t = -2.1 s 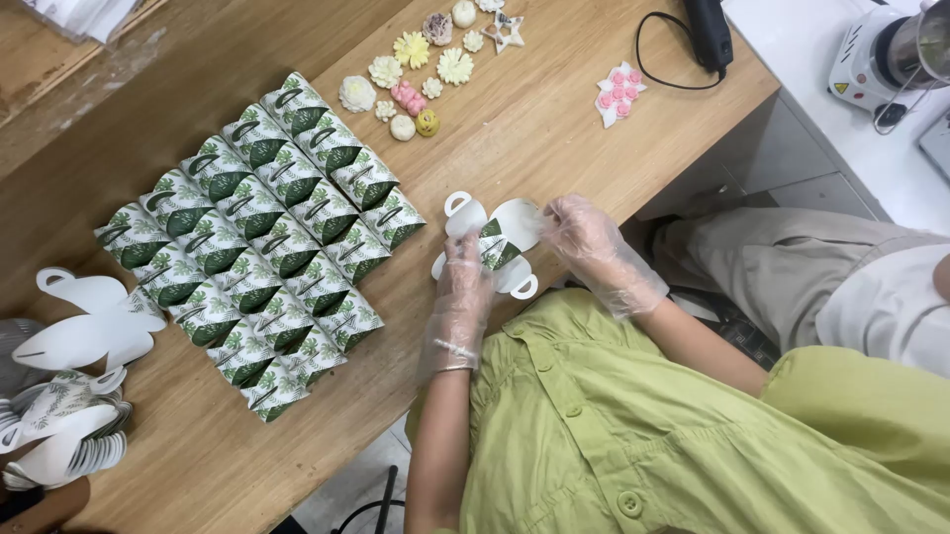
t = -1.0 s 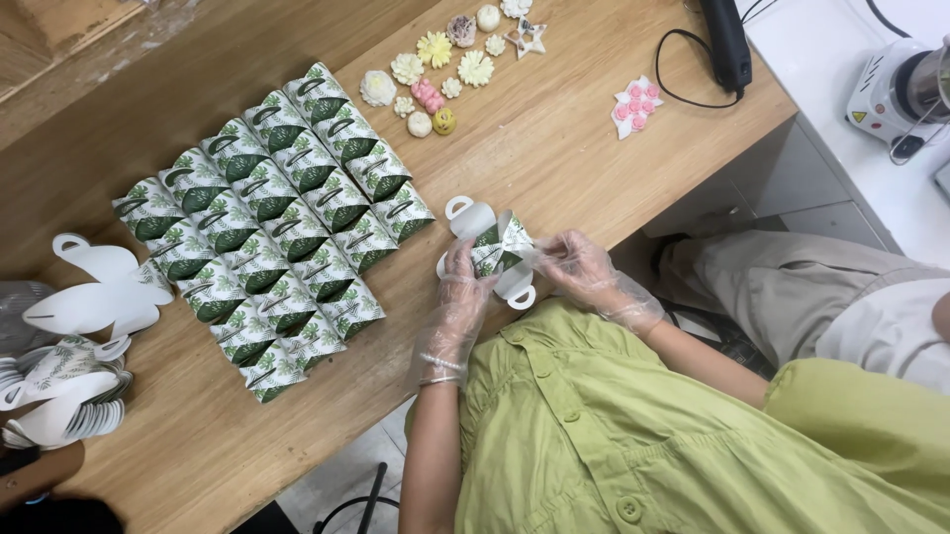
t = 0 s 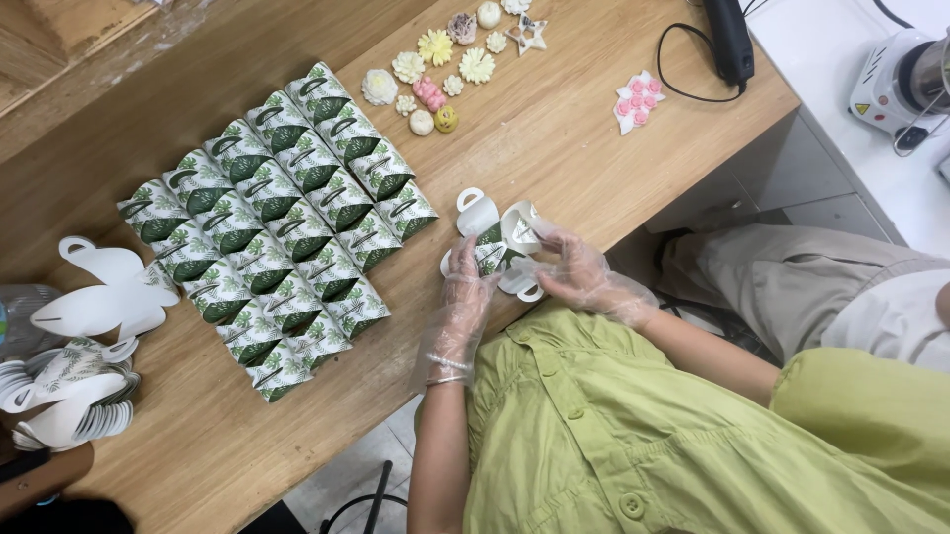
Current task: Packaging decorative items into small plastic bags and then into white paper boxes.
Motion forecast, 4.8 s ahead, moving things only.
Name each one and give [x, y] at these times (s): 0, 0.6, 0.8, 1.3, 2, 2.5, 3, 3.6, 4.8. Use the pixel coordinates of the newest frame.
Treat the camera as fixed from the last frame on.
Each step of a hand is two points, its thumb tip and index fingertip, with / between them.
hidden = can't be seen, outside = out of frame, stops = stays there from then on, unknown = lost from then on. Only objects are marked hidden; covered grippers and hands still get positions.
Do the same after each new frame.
green leaf-patterned folded box: [494, 252] [495, 251] [494, 249] [497, 260] [388, 312] [374, 305] [381, 291] stops
unfolded white paper box: [496, 246] [491, 249] [486, 246] [488, 259] [468, 261] stops
small printed plastic bag: hidden hidden hidden hidden hidden hidden hidden outside [425, 153]
left hand: [500, 276]/[471, 233] [503, 278]/[472, 232] [497, 276]/[469, 240] [504, 296]/[471, 261] [412, 406]/[403, 395] [408, 397]/[394, 379] [433, 360]/[425, 326] outside [438, 183]/[493, 137]
right hand: [540, 274]/[546, 234] [514, 265]/[499, 246] [499, 272]/[496, 265] [507, 261]/[502, 253] [393, 314]/[390, 310] [374, 312]/[379, 305] [353, 276]/[321, 242] outside [497, 249]/[487, 217]

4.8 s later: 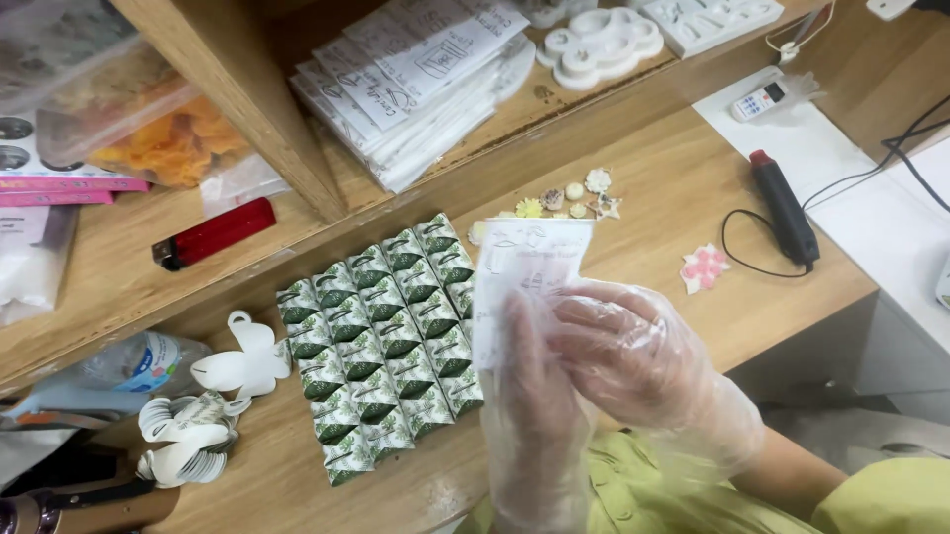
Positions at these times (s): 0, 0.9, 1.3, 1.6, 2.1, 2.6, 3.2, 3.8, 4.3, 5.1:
small printed plastic bag: [525, 282] [568, 350] [550, 339] [576, 348] [559, 329] [565, 344] [558, 335] [574, 332] [571, 343] [537, 380]
left hand: [532, 301]/[570, 277] [550, 360]/[566, 359] [569, 359]/[516, 304] [547, 360]/[543, 356] [577, 363]/[586, 370] [586, 379]/[589, 374] [588, 369]/[583, 372] [622, 367]/[597, 339] [562, 363]/[556, 341] [529, 397]/[517, 371]
right hand: [566, 352]/[561, 327] [604, 282]/[600, 298] [578, 347]/[575, 337] [626, 316]/[625, 307] [583, 350]/[561, 348] [589, 356]/[575, 321] [590, 352]/[570, 331] [577, 320]/[556, 320] [584, 332]/[552, 312] [551, 243]/[568, 220]

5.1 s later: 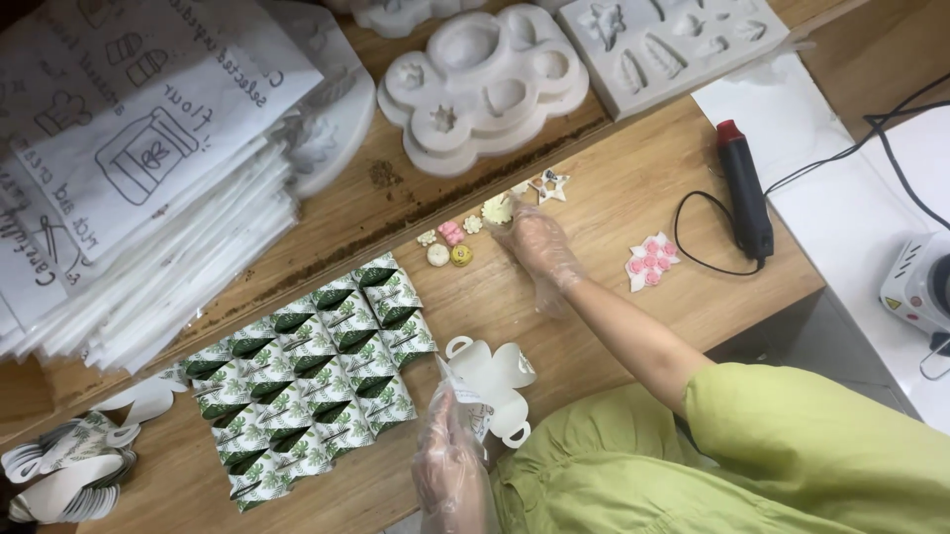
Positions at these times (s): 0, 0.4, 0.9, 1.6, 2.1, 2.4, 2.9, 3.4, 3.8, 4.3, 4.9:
small printed plastic bag: [468, 400] [469, 400] [481, 408] [465, 450] [463, 464] [456, 490] [450, 486] [450, 477] [446, 481] [458, 424] [478, 432]
cream daisy-shaped decoration: [499, 209] [505, 213] [521, 266] [500, 341] [486, 445] [507, 420] [507, 426] [498, 404] [501, 425] [517, 404] [552, 397]
left hand: [458, 421]/[446, 392] [457, 408]/[451, 378] [473, 407]/[474, 382] [446, 490]/[444, 443] [433, 495]/[424, 472] [425, 518]/[433, 473] [420, 514]/[421, 474] [415, 511]/[409, 488] [412, 517]/[421, 478] [426, 445]/[426, 425] [456, 456]/[450, 419]
right hand: [492, 228]/[514, 196] [501, 231]/[520, 189] [544, 302]/[521, 231] [537, 322]/[472, 310] [524, 381]/[507, 433] [544, 379]/[513, 387] [501, 380]/[455, 365] [524, 385]/[490, 374] [528, 410]/[495, 395] [552, 408]/[519, 362] [581, 355]/[561, 361]

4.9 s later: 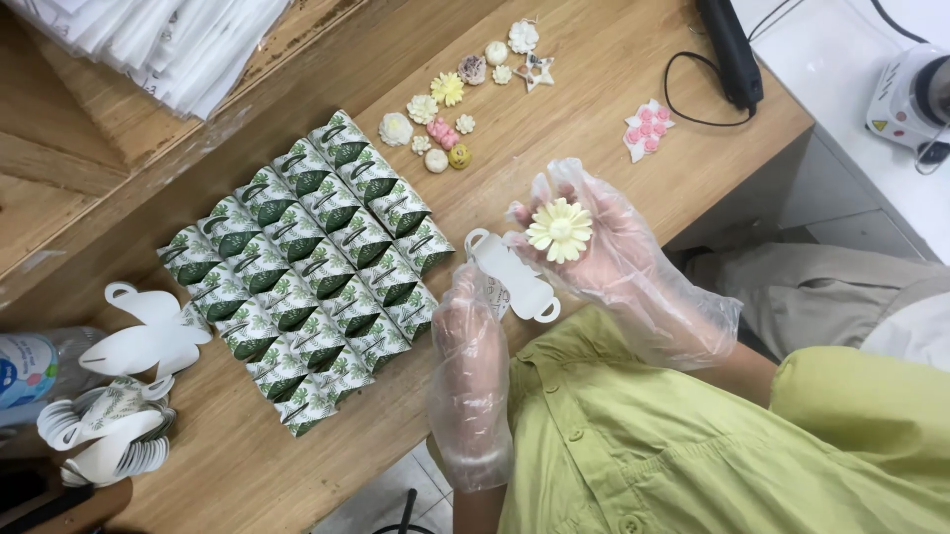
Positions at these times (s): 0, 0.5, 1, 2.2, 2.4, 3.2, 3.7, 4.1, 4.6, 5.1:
small printed plastic bag: [490, 294] [483, 289] [489, 289] [488, 289] [489, 289] [488, 292] [479, 285] [471, 277] [484, 279] [488, 278]
cream daisy-shaped decoration: [560, 230] [537, 212] [529, 196] [536, 201] [541, 207] [546, 193] [518, 206] [495, 264] stops
left hand: [472, 322]/[459, 286] [467, 327]/[459, 292] [467, 324]/[458, 295] [472, 327]/[465, 288] [470, 326]/[465, 286] [470, 324]/[462, 290] [456, 318]/[445, 299] [459, 288]/[457, 267] [448, 304]/[449, 272] [457, 299]/[447, 285]
right hand: [583, 177]/[564, 183] [563, 146]/[512, 153] [554, 190]/[500, 161] [603, 142]/[526, 146] [597, 151]/[519, 151] [594, 161]/[508, 186] [554, 184]/[519, 170] [515, 278]/[492, 230] [507, 289]/[502, 267] [503, 288]/[500, 266]

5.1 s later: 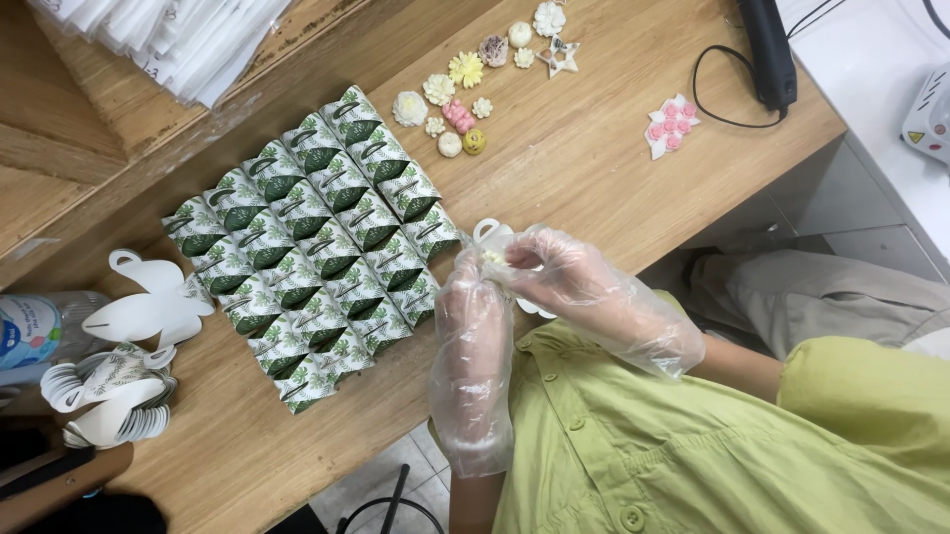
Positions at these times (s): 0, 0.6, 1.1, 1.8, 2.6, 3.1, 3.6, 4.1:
small printed plastic bag: [493, 271] [509, 275] [511, 266] [504, 258] [537, 266] [535, 267] [538, 265] [494, 219]
cream daisy-shaped decoration: [494, 260] [507, 274] [502, 266] [495, 256] [511, 259] [511, 273] [515, 270] [481, 242]
left hand: [460, 290]/[450, 275] [480, 301]/[477, 273] [495, 309]/[490, 286] [521, 321]/[511, 294] [504, 260]/[491, 232] [471, 247]/[500, 231] [519, 276]/[488, 241] [486, 252]/[464, 237]
right hand: [509, 283]/[506, 260] [516, 267]/[520, 227] [522, 280]/[511, 230] [509, 259]/[494, 253] [543, 250]/[537, 235] [537, 250]/[538, 245] [547, 239]/[549, 225] [550, 221]/[524, 219]

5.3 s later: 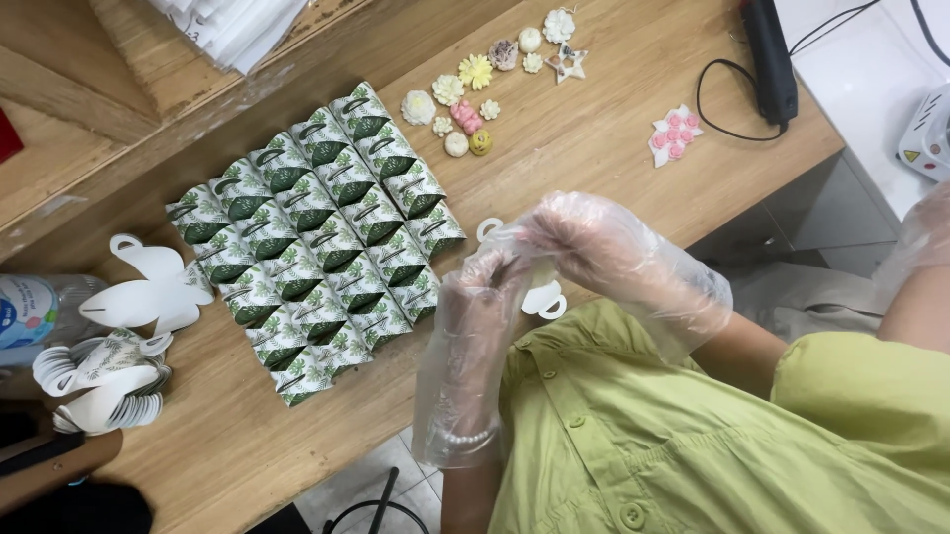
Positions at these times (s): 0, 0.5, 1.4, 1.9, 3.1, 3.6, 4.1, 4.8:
unfolded white paper box: [534, 286] [534, 286] [534, 286] [534, 286] [534, 286] [501, 255] [497, 245] [510, 251]
small printed plastic bag: [512, 249] [538, 249] [553, 295] [558, 336] [563, 289] [517, 267] stops
cream daisy-shaped decoration: hidden [543, 269] [557, 295] [560, 335] [559, 286] [517, 269] [511, 258] [517, 258]
left hand: [526, 258]/[515, 246] [551, 285]/[534, 258] [558, 306]/[508, 241] [574, 339]/[554, 303] [553, 310]/[506, 264] [498, 272]/[480, 247] [519, 271]/[472, 237] [518, 271]/[477, 239]
right hand: [523, 250]/[523, 241] [540, 196]/[526, 197] [532, 280]/[511, 273] [539, 336]/[529, 338] [556, 279]/[551, 279] [510, 257]/[505, 248] [515, 250]/[519, 230] [561, 310]/[544, 292]

